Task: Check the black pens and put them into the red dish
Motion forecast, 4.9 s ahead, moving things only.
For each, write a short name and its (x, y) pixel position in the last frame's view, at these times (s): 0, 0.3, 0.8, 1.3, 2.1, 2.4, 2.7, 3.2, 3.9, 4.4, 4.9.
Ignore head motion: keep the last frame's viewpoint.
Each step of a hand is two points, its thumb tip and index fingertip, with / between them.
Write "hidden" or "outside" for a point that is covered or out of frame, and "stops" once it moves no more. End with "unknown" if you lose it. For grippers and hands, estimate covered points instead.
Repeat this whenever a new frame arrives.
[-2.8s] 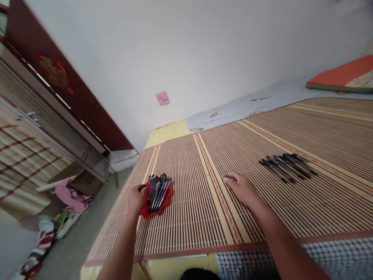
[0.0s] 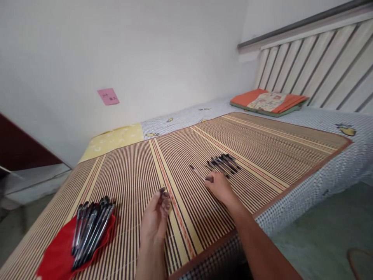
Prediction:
black pen with clear barrel: (199, 173) (174, 191) (164, 200) (167, 202) (170, 202) (174, 204) (175, 207) (173, 206) (185, 205) stops
thin black pen refill: hidden hidden (215, 169) (195, 172) (180, 187) (184, 191) (186, 192) (187, 191) (207, 169) stops
left hand: (160, 194)/(163, 191) (167, 189)/(168, 186) (160, 189)/(163, 191) (172, 190)/(173, 189) (181, 196)/(179, 195) (183, 198)/(183, 200) (185, 202)/(183, 204) (189, 202)/(182, 203) (190, 196)/(202, 198) stops
right hand: (207, 182)/(206, 182) (185, 197)/(183, 196) (218, 173)/(217, 172) (201, 178)/(200, 179) (184, 178)/(180, 175) (185, 181)/(183, 182) (186, 184)/(184, 183) (187, 186)/(187, 184) (213, 160)/(215, 161) (211, 162)/(214, 162) (210, 163)/(212, 162)

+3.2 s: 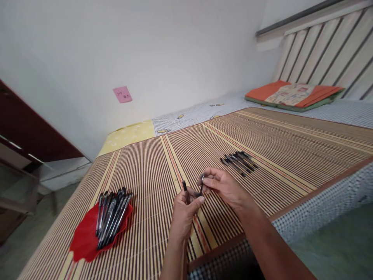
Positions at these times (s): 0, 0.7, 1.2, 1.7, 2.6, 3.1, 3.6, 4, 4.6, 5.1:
black pen with clear barrel: (187, 199) (200, 199) (199, 200) (200, 200) (196, 198) (197, 199) (198, 199) (197, 197) (198, 199) (194, 197)
thin black pen refill: (202, 186) (223, 164) (223, 164) (223, 165) (199, 186) hidden hidden hidden hidden hidden
left hand: (204, 196)/(196, 197) (205, 191)/(216, 194) (204, 191)/(214, 192) (205, 192)/(213, 192) (201, 190)/(205, 192) (202, 190)/(205, 194) (203, 190)/(205, 193) (202, 190)/(204, 192) (204, 191)/(206, 195) (201, 193)/(203, 190)
right hand: (202, 180)/(201, 178) (230, 155)/(232, 156) (228, 157)/(231, 157) (227, 158)/(228, 157) (200, 183)/(201, 182) (200, 182)/(201, 179) (201, 183)/(200, 180) (201, 181)/(198, 178) (200, 184)/(199, 182) (197, 183)/(198, 183)

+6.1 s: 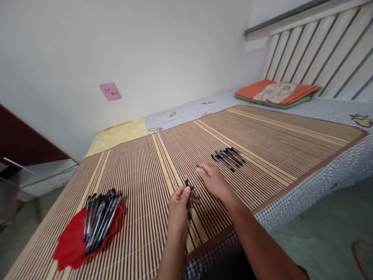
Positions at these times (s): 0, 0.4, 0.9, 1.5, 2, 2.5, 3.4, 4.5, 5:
black pen with clear barrel: (188, 200) (185, 198) (187, 201) (190, 195) (188, 196) (149, 208) (82, 229) (81, 223) (81, 223)
black pen cap: (214, 158) (214, 158) (195, 173) (191, 175) (183, 179) hidden hidden hidden hidden
right hand: (198, 169)/(196, 169) (212, 168)/(212, 165) (197, 177)/(196, 173) (191, 179)/(193, 178) (187, 184)/(187, 184) (193, 172)/(193, 173) (195, 173)/(195, 173) (211, 170)/(209, 171) (228, 167)/(227, 167)

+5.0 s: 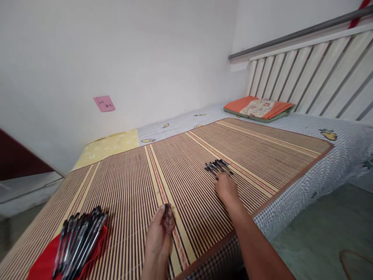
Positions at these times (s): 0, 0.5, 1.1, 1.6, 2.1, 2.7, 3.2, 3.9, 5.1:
black pen with clear barrel: (212, 172) (212, 172) (157, 203) (161, 208) (166, 211) (170, 211) (172, 213) (167, 214) (167, 214)
thin black pen refill: hidden hidden (209, 176) (209, 176) (197, 173) (183, 172) (184, 174) (169, 196) hidden
left hand: (165, 207)/(166, 206) (167, 206)/(167, 207) (158, 202)/(160, 201) (162, 202)/(167, 198) (169, 203)/(175, 203) (176, 204)/(181, 205) (177, 205)/(182, 205) (172, 204)/(177, 207) (174, 205)/(180, 211)
right hand: (217, 180)/(216, 180) (219, 181)/(217, 179) (171, 215)/(168, 212) (211, 177)/(210, 174) (204, 179)/(203, 179) (183, 182)/(181, 181) (183, 184)/(183, 185) (182, 194)/(173, 190) (178, 198)/(174, 197)

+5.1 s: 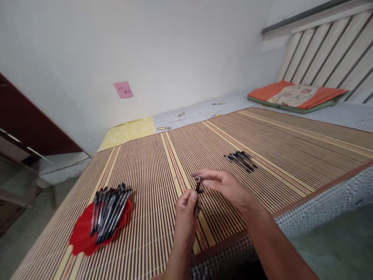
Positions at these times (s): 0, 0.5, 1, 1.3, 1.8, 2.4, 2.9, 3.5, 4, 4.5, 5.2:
black pen with clear barrel: (196, 196) (192, 197) (192, 196) (196, 197) (186, 195) (186, 194) (186, 193) (187, 193) (191, 194) (195, 191) (189, 190)
black pen cap: (226, 157) (226, 157) (226, 157) (226, 157) (226, 157) (226, 157) (226, 157) (221, 167) (208, 170) (200, 174) (182, 181)
left hand: (196, 189)/(201, 196) (199, 191)/(199, 195) (199, 191)/(199, 195) (197, 190)/(198, 197) (192, 193)/(191, 193) (191, 190)/(191, 192) (189, 189)/(191, 195) (190, 189)/(192, 195) (194, 191)/(195, 197) (198, 192)/(198, 194) (191, 193)/(192, 193)
right hand: (202, 183)/(197, 181) (195, 187)/(194, 180) (193, 183)/(196, 180) (196, 180)/(193, 180) (190, 179)/(194, 181) (197, 171)/(192, 172) (221, 168)/(222, 166) (222, 169)/(222, 167) (205, 170)/(208, 169) (200, 177)/(200, 174) (196, 177)/(190, 184)

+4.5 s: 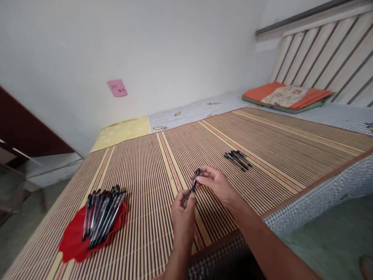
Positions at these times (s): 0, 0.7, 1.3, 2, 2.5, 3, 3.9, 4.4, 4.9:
black pen with clear barrel: (192, 191) (186, 190) (104, 202) (87, 224) hidden hidden hidden hidden hidden
black pen with clear barrel: hidden hidden hidden hidden hidden (235, 161) (235, 161) (230, 164) (187, 181)
black pen cap: (196, 175) (176, 182) (97, 190) hidden hidden hidden hidden hidden hidden
left hand: (195, 192)/(194, 195) (188, 193)/(188, 194) (111, 204)/(112, 201) (91, 213)/(93, 211) (135, 201)/(140, 203) (177, 189)/(178, 192) (165, 188)/(168, 190) (169, 190)/(170, 188) (175, 186)/(175, 184)
right hand: (196, 177)/(196, 174) (192, 177)/(187, 184) (185, 189)/(183, 190) (184, 191)/(182, 192) (184, 191)/(181, 191) (182, 190)/(179, 190) (241, 165)/(237, 164) (238, 170)/(234, 169) (197, 189)/(195, 189)

